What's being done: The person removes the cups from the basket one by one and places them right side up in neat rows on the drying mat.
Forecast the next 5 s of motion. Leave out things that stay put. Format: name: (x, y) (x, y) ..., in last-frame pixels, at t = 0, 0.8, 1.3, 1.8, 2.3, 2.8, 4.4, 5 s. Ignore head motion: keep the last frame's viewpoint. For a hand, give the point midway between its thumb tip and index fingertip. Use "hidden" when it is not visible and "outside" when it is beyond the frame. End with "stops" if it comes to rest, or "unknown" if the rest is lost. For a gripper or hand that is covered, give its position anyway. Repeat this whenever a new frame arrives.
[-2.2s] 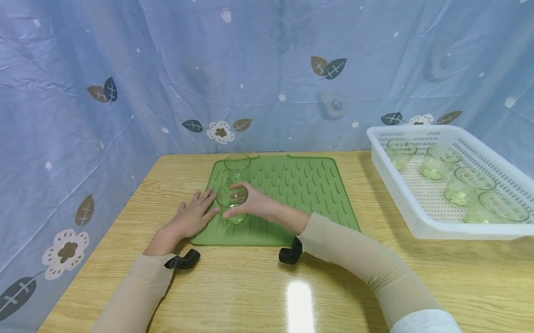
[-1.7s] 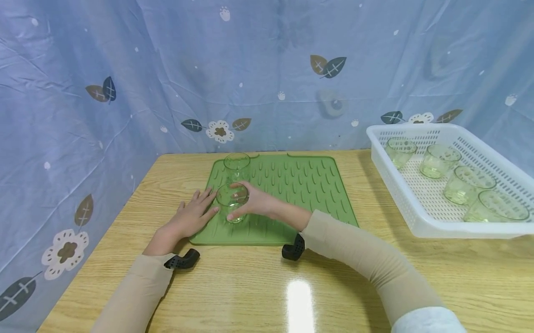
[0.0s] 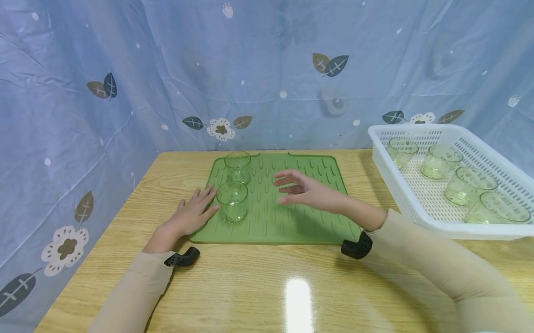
right hand: (278, 188) (323, 159) (363, 136) (391, 119) (400, 122) (406, 128) (406, 148) (411, 142)

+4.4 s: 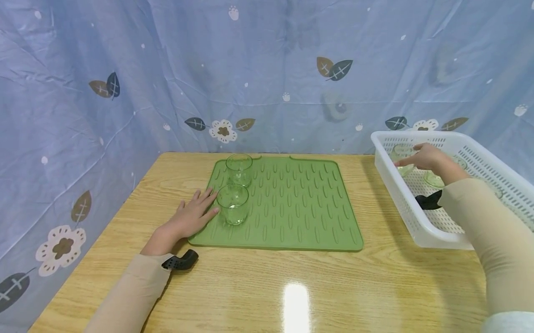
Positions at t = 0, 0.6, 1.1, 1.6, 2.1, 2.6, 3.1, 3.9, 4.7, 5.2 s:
clear green glass cup: (403, 160) (408, 155) (410, 147) (419, 140) (423, 137) (418, 136) (407, 135) (386, 136) (363, 137) (345, 139)
right hand: (409, 154) (415, 148) (418, 137) (426, 127) (429, 123) (421, 121) (408, 119) (378, 120) (356, 125) (339, 126)

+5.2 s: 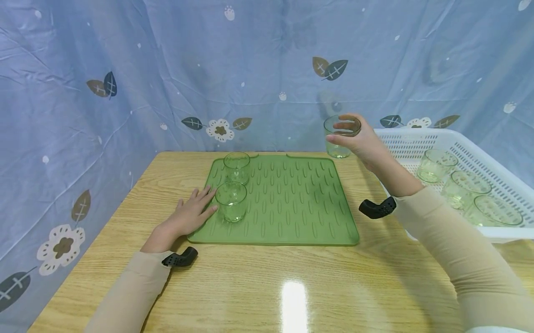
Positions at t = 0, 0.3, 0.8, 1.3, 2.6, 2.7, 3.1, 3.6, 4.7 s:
clear green glass cup: (340, 138) (330, 140) (312, 145) (293, 154) (278, 166) stops
right hand: (335, 125) (325, 128) (307, 136) (289, 146) (273, 159) (273, 159) (274, 161) (274, 163) (280, 162)

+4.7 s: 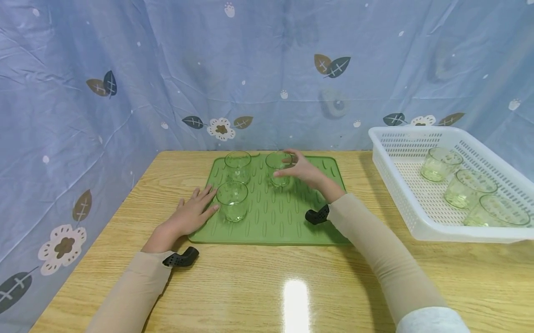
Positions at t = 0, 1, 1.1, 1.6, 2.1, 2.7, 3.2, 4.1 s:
right hand: (281, 161) (302, 155) (303, 155) (306, 162) (327, 165) (354, 170) (388, 176) (433, 169)

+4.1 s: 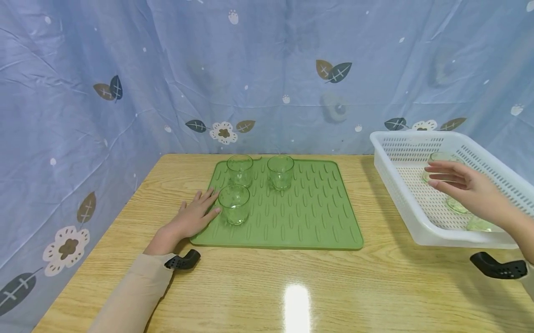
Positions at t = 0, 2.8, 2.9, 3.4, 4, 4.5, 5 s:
clear green glass cup: (464, 199) hidden (467, 191) (461, 185) (458, 181) (453, 178) (454, 179)

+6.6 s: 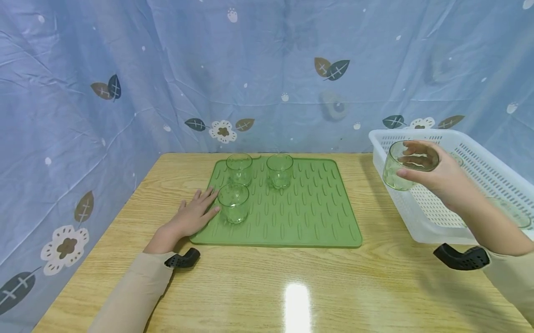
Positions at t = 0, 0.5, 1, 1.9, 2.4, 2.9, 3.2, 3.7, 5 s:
clear green glass cup: (408, 166) (376, 166) (351, 169) (307, 182) (290, 192) (281, 201) (279, 204) stops
right hand: (403, 157) (372, 157) (345, 161) (301, 176) (284, 187) (275, 195) (274, 197) (272, 199) (290, 199)

